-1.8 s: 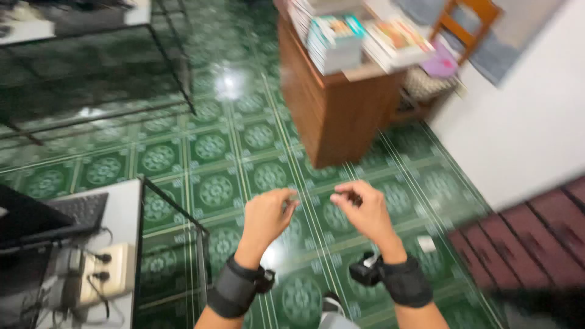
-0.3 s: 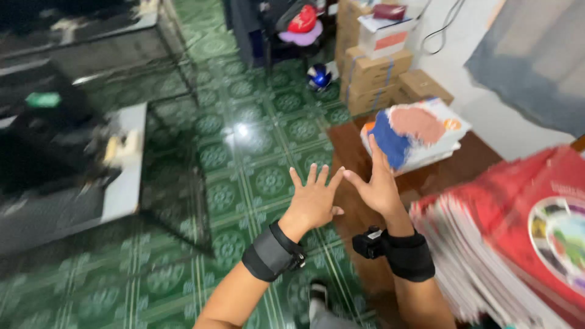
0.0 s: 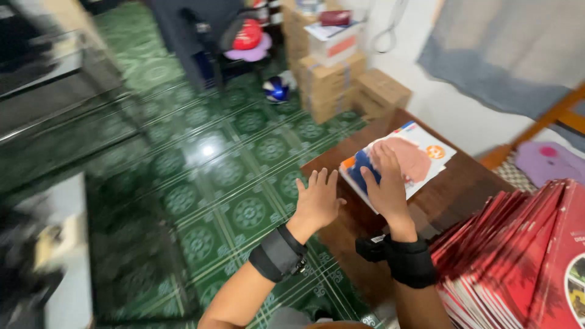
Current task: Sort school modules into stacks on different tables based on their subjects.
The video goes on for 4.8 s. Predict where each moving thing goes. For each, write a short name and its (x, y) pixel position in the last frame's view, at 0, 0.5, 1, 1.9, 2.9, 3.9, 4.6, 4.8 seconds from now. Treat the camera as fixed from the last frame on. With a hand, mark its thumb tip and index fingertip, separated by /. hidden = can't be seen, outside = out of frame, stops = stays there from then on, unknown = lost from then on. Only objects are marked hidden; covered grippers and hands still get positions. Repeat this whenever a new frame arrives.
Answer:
pink round cleaning cloth: (404, 159) (405, 154) (395, 156) (379, 120) (425, 178) (397, 156) (428, 121) (400, 115)
white and blue Aerobic Gymnastics booklet: (413, 155) (413, 155) (419, 167) (413, 142) (422, 119) (401, 124) (401, 142) (388, 155)
left hand: (343, 203)/(332, 170) (374, 164)/(366, 156) (385, 157)/(382, 156) (377, 148)/(384, 127) (372, 121)/(386, 115) (390, 90)/(401, 107) (394, 130)/(395, 149) (388, 149)/(401, 145)
right hand: (365, 169)/(378, 145) (388, 168)/(407, 165) (381, 169)/(403, 159) (362, 139)/(374, 117) (463, 181)/(480, 172) (410, 153)/(415, 141) (412, 121)/(452, 105) (371, 131)/(411, 107)

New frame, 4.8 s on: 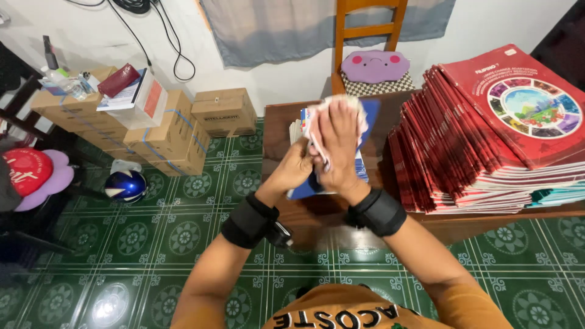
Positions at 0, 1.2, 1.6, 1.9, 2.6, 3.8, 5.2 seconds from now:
white and blue Aerobic Gymnastics booklet: (329, 155) (333, 142) (343, 122) (346, 131) (411, 129) outside outside
left hand: (320, 150)/(321, 138) (302, 145)/(323, 148) (292, 135)/(301, 132) (311, 146)/(310, 130) (366, 143)/(365, 121) outside outside
right hand: (316, 155)/(326, 109) (375, 122)/(354, 150) (371, 127)/(360, 133) (373, 133)/(375, 145) (449, 147)/(448, 152) outside outside

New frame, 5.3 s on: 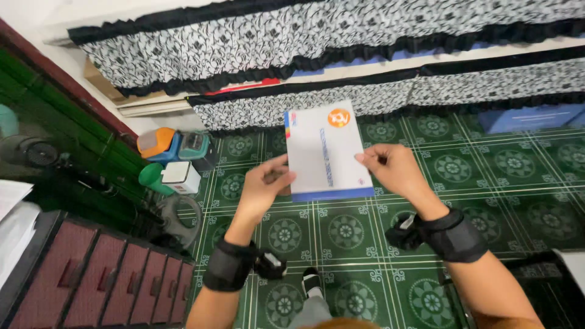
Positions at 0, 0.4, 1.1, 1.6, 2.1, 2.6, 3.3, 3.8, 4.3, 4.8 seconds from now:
white and blue Aerobic Gymnastics booklet: (327, 151) (305, 98) (319, 40) (364, 12) (369, 15) (374, 13) outside outside hidden hidden
left hand: (291, 175)/(289, 156) (274, 112)/(275, 100) (293, 50)/(293, 44) (339, 28)/(345, 9) (354, 40)/(356, 33) (352, 46)/(356, 32) (309, 30)/(307, 18) (230, 98)/(221, 95) (225, 237)/(212, 247) outside
right hand: (359, 160)/(365, 162) (333, 106)/(338, 110) (343, 48)/(347, 52) (391, 24)/(393, 32) (388, 24)/(391, 32) (387, 19)/(393, 24) (329, 14)/(332, 10) (238, 96)/(231, 95) (218, 231)/(207, 238) outside

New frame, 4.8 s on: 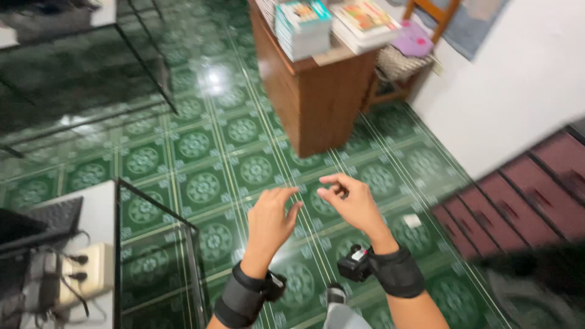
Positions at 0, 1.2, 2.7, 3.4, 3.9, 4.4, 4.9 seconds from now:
left hand: (301, 204)/(295, 190) (205, 16)/(201, 9) outside outside outside outside outside
right hand: (321, 192)/(323, 181) (211, 13)/(215, 10) outside outside outside outside outside

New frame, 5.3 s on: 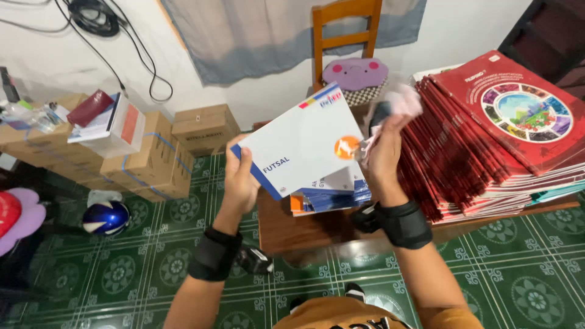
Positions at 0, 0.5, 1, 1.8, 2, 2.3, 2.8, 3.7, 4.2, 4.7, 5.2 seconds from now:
pink round cleaning cloth: (390, 111) (317, 177) (314, 113) (324, 164) (342, 172) (342, 172) (342, 172) (342, 172) (342, 172) hidden hidden
white and blue Futsal booklet: (300, 142) (305, 135) (317, 180) (302, 119) (329, 146) (320, 152) (328, 141) (481, 165) outside outside outside
left hand: (244, 148)/(250, 136) (271, 114)/(324, 122) (313, 157)/(313, 138) (291, 135)/(287, 126) (291, 158)/(301, 153) (298, 166)/(303, 160) (294, 157)/(292, 137) (423, 163)/(431, 144) outside outside outside
right hand: (400, 117)/(382, 110) (319, 191)/(315, 170) (323, 141)/(317, 98) (328, 183)/(321, 161) (352, 152)/(345, 146) (349, 149)/(345, 156) (360, 146)/(363, 156) (528, 188)/(520, 194) outside outside outside

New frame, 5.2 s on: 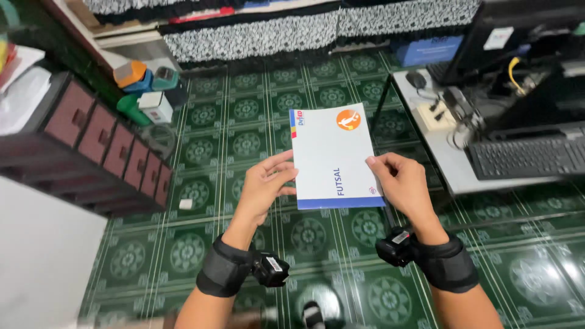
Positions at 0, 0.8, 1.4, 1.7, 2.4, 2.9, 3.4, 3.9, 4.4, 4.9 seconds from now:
white and blue Futsal booklet: (335, 156) (293, 39) outside outside outside outside outside outside outside outside
left hand: (294, 171)/(294, 153) (265, 45)/(266, 37) outside outside outside outside outside outside outside outside
right hand: (370, 161)/(374, 163) (313, 36)/(319, 43) outside outside outside outside outside outside outside outside

